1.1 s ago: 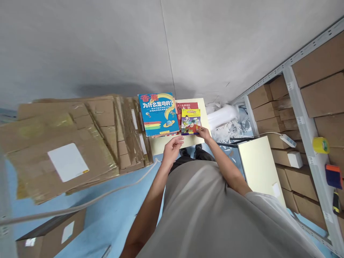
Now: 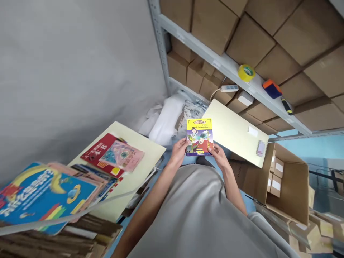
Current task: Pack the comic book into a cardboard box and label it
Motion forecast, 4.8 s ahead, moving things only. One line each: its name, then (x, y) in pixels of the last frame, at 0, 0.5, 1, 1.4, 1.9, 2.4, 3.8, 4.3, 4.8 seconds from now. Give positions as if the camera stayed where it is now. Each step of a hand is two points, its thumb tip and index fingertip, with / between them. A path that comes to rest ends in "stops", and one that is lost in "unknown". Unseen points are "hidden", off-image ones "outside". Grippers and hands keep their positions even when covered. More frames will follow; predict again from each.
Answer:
yellow and purple comic book: (199, 137) (242, 124) (245, 122) (251, 121) (251, 128) (249, 123) (253, 130) (242, 127) (238, 128)
left hand: (192, 140)/(191, 138) (235, 125)/(230, 125) (244, 123)/(236, 122) (250, 129)/(246, 125) (246, 125)/(238, 128) (247, 125)/(240, 124) (254, 140)/(258, 133) (235, 128)/(234, 127) (236, 134)/(233, 132)
right hand: (208, 147)/(208, 147) (250, 130)/(244, 132) (251, 128)/(247, 128) (253, 122)/(247, 123) (258, 128)/(250, 127) (253, 127)/(249, 126) (245, 126)/(239, 132) (250, 129)/(247, 128) (240, 133)/(238, 131)

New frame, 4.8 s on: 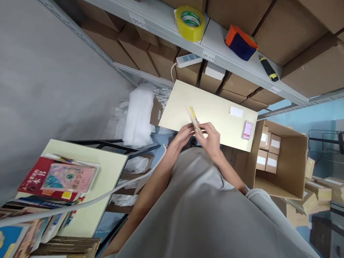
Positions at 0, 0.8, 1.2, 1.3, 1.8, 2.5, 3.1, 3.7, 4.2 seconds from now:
yellow and purple comic book: (195, 122) (200, 123) (200, 122) (198, 120) (199, 110) (183, 97) (182, 102) stops
left hand: (196, 130)/(195, 126) (186, 123)/(182, 122) (187, 121)/(184, 120) (188, 118)/(184, 119) (202, 119)/(201, 107) (174, 104)/(176, 98) (137, 121)/(137, 119) (144, 127)/(143, 125) (130, 124)/(124, 123)
right hand: (196, 130)/(194, 127) (212, 126)/(213, 122) (210, 126)/(209, 126) (210, 123)/(208, 125) (203, 116)/(202, 114) (189, 100)/(192, 103) (136, 104)/(139, 104) (155, 126)/(155, 128) unknown

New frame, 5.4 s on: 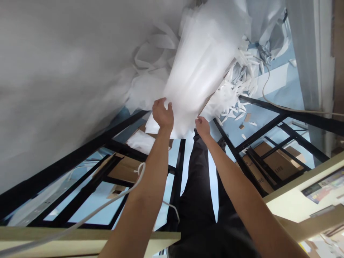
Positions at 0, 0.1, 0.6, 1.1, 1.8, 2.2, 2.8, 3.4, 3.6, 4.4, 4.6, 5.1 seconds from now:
white foam wrapping sheet: (200, 72) (200, 73) (199, 74) (205, 115) (339, 182) (326, 180) (312, 181) (328, 216) (318, 208) (296, 188) (320, 200) (323, 194)
left hand: (170, 103)/(166, 98) (176, 104)/(171, 98) (185, 111)/(183, 116) (226, 130)/(217, 123) (339, 220)/(329, 204) (334, 205)/(316, 198) (310, 204)/(304, 197) (300, 192)/(309, 184) (293, 185)/(304, 178) (321, 191)/(323, 191) (330, 190)/(331, 191) (338, 178)/(336, 185)
right hand: (196, 120)/(195, 118) (194, 119)/(194, 116) (193, 114)/(194, 115) (243, 133)/(231, 123) outside/(328, 196) (327, 203)/(314, 199) (313, 201)/(323, 192) (340, 226)/(327, 216) (329, 222)/(319, 215) unknown

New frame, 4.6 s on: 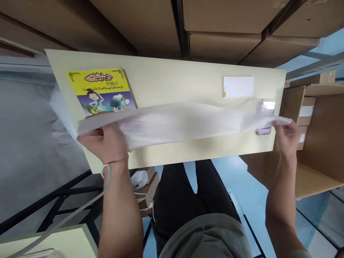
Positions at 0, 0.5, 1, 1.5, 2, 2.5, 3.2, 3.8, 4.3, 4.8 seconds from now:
yellow and purple comic book: (105, 101) (105, 101) (105, 101) (105, 101) outside (142, 117) (158, 110) (158, 109) stops
white foam wrapping sheet: (191, 122) (183, 114) (180, 101) (185, 106) (186, 109) (194, 107) (194, 107) (197, 105) (207, 105) (206, 107)
left hand: (109, 120)/(112, 120) (88, 107)/(95, 114) (108, 112)/(110, 114) (85, 117)/(82, 114) (8, 113)/(21, 124) (118, 126)/(131, 136) (122, 126)/(109, 120) (126, 125)/(125, 126) (155, 125)/(159, 120) (150, 123)/(139, 120)
right hand: (273, 120)/(274, 121) (285, 98)/(285, 108) (195, 112)/(203, 96) (135, 133)/(137, 113) (135, 134)/(141, 113) (158, 115)/(159, 112) (168, 108)/(174, 109) (171, 106)/(174, 108) (160, 111)/(174, 103) (161, 112)/(172, 102)

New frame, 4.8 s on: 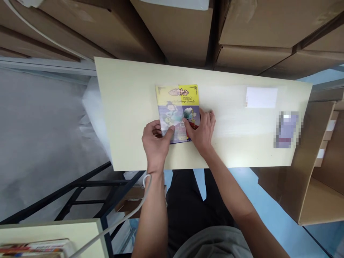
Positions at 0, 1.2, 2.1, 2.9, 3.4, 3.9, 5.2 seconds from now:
yellow and purple comic book: (180, 114) (220, 111) (153, 132) (191, 120) (202, 115) (205, 121) (126, 97)
white foam wrapping sheet: (226, 115) (234, 114) (168, 129) (191, 120) (203, 115) (206, 121) (125, 97)
left hand: (172, 127)/(163, 123) (221, 136)/(229, 123) (155, 139)/(140, 133) (176, 130)/(169, 126) (210, 133)/(201, 125) (189, 123)/(187, 117) (121, 109)/(116, 99)
right hand: (183, 117)/(194, 108) (235, 112)/(232, 108) (176, 130)/(170, 122) (214, 126)/(209, 122) (209, 126)/(204, 126) (215, 126)/(217, 118) (143, 111)/(153, 95)

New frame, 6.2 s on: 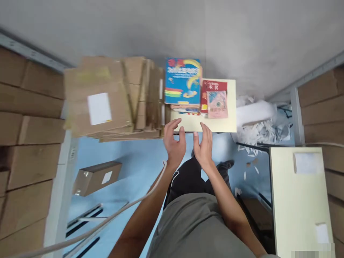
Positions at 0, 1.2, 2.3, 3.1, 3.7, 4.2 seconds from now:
flattened brown cardboard box: hidden (123, 99) (129, 101) (244, 44) (335, 224) outside
bunch of flattened cardboard boxes with white label: (99, 99) (32, 101) outside (82, 100) (212, 142) hidden
left hand: (182, 128)/(181, 121) (85, 117)/(100, 119) (34, 98)/(69, 106) (151, 111)/(147, 103) (332, 174)/(317, 158) (341, 205)/outside
right hand: (196, 133)/(199, 122) (111, 125)/(122, 134) (138, 126)/(143, 122) (299, 226)/(293, 192) outside outside

